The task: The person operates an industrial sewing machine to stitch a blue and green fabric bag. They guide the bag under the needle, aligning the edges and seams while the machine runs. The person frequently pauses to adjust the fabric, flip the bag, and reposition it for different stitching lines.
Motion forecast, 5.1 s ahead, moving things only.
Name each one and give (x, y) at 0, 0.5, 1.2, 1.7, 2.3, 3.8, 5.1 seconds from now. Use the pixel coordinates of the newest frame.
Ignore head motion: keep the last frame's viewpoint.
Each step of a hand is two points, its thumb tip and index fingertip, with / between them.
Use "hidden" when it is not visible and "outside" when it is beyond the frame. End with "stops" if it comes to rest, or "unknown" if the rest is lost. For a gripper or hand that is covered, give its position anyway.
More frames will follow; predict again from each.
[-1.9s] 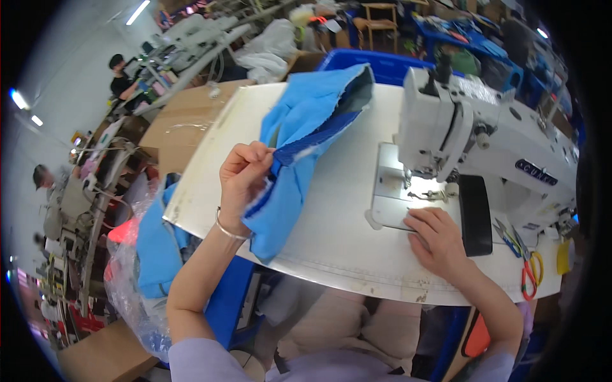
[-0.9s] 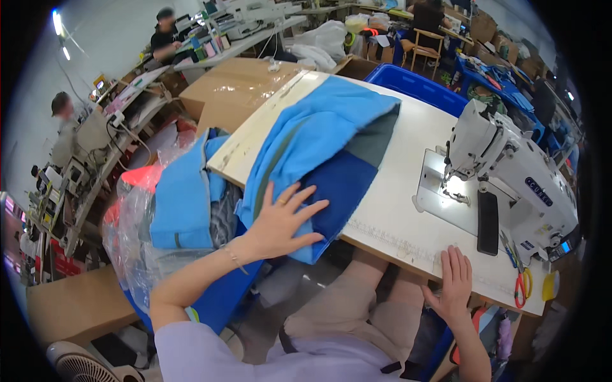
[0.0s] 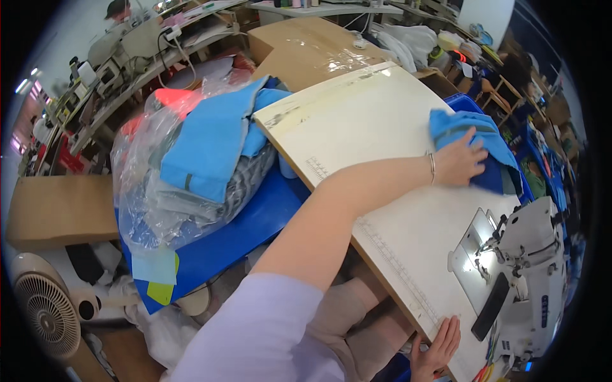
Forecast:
blue fabric bag with green zipper: (215, 138) (214, 143) (208, 107) (149, 66) (308, 191) (378, 334) (391, 232)
left hand: (467, 186)/(478, 169) (223, 134)/(228, 118) (169, 88)/(169, 80) unknown
right hand: (425, 337)/(450, 320) (430, 330)/(453, 313) (433, 329)/(455, 310) (429, 325)/(451, 307) (424, 326)/(448, 308) unknown

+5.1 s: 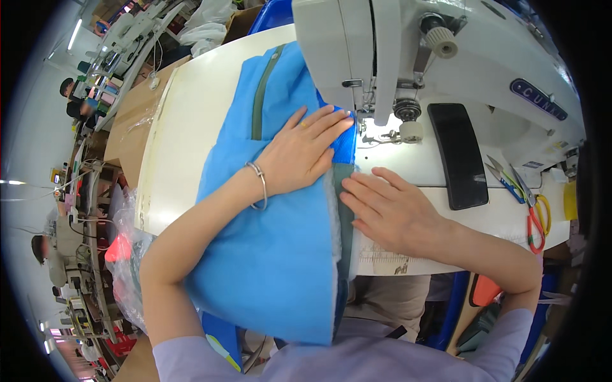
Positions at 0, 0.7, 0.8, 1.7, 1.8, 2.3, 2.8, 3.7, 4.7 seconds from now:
blue fabric bag with green zipper: (273, 201) (270, 202) (273, 208) (275, 224) (283, 228) (289, 226) (287, 222) (285, 213) (277, 209)
left hand: (327, 152)/(347, 122) (324, 134)/(336, 126) (309, 187)/(333, 180) (332, 205)/(366, 201) (339, 173)/(367, 176) (334, 177)/(350, 183) (333, 190)/(343, 194) (340, 141)/(355, 146) (353, 187)/(351, 163)
right hand: (355, 225)/(348, 196) (367, 198)/(354, 174) (370, 198)/(355, 176) (304, 308)/(323, 312) (301, 320)/(326, 322) (305, 332)/(335, 329) (305, 330)/(334, 329) (308, 320)/(329, 321) (316, 311)/(330, 310)

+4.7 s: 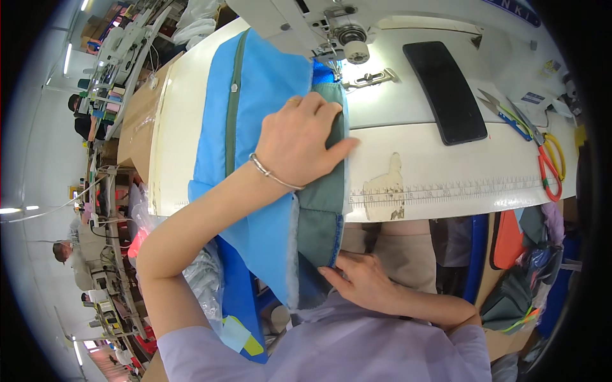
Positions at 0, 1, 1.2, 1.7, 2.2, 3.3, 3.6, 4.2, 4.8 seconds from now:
blue fabric bag with green zipper: (268, 167) (269, 148) (269, 147) (271, 148) (272, 149) (275, 155) (266, 171) (254, 173) (257, 160)
left hand: (339, 137)/(333, 113) (331, 140)/(325, 136) (332, 143)/(332, 133) (336, 163)/(344, 132) unknown
right hand: (321, 273)/(337, 272) (352, 166)/(346, 140) (356, 168)/(351, 143) (369, 210)/(361, 198) (362, 198)/(354, 190) (365, 227)/(342, 210) (336, 224)/(318, 206) (349, 224)/(320, 203) (350, 219)/(317, 201)

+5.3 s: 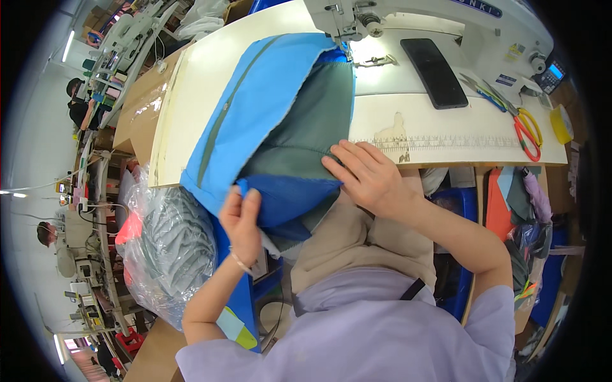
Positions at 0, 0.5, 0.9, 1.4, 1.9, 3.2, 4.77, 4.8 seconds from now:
blue fabric bag with green zipper: (275, 134) (280, 120) (278, 110) (280, 107) (281, 105) (277, 109) (286, 116) (287, 115)
left hand: (254, 191)/(255, 187) (337, 84)/(333, 76) (339, 84)/(338, 78) (344, 84)/(345, 76) (346, 99)/(354, 82) (341, 81)/(343, 77) (333, 82)/(331, 80) (334, 81)/(333, 78)
right hand: (345, 179)/(330, 158) (354, 180)/(345, 164) (359, 119)/(366, 119) (364, 101)/(364, 93) (365, 97)/(365, 83) (363, 91)/(361, 86) (356, 132)/(348, 117) (357, 133)/(348, 118)

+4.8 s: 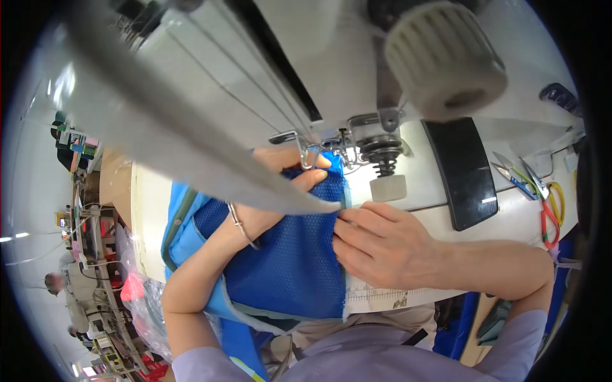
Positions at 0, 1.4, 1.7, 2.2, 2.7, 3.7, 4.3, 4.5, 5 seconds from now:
blue fabric bag with green zipper: (258, 244) (250, 221) (251, 216) (252, 219) (252, 219) (252, 246) (261, 267) (254, 260) (255, 251)
left hand: (319, 175)/(317, 168) (316, 188)/(332, 170) (314, 176)/(331, 160) (311, 171)/(329, 158) (312, 168)/(334, 153) (307, 272)/(324, 252) (325, 205)/(326, 209) (321, 283)/(324, 285) (315, 288)/(325, 289)
right hand: (349, 256)/(338, 240) (364, 234)/(355, 225) (367, 222)/(358, 213) (364, 231)/(361, 220) (360, 227)/(360, 218) (294, 329)/(307, 334) (292, 370)/(323, 368) (295, 364)/(325, 363) (312, 347)/(338, 343)

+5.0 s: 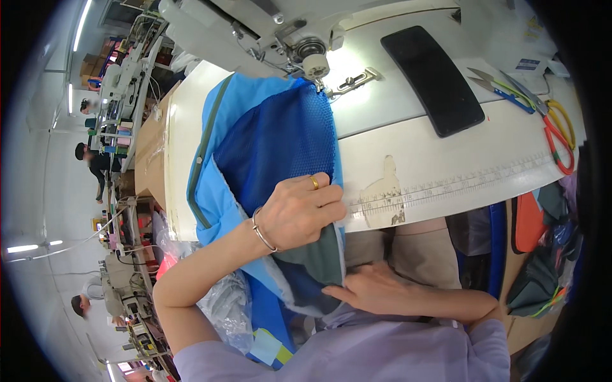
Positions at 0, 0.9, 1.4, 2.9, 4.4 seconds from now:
blue fabric bag with green zipper: (266, 186) (261, 169) (258, 172) (260, 159) (261, 161)
left hand: (320, 218)/(327, 215) (315, 159)/(317, 150) (318, 150)/(314, 160) (323, 161)/(335, 133) (315, 163)/(333, 135)
right hand: (325, 289)/(353, 290) (358, 222)/(342, 202) (362, 211)/(340, 194) (367, 173)/(354, 158) (366, 172)/(346, 156)

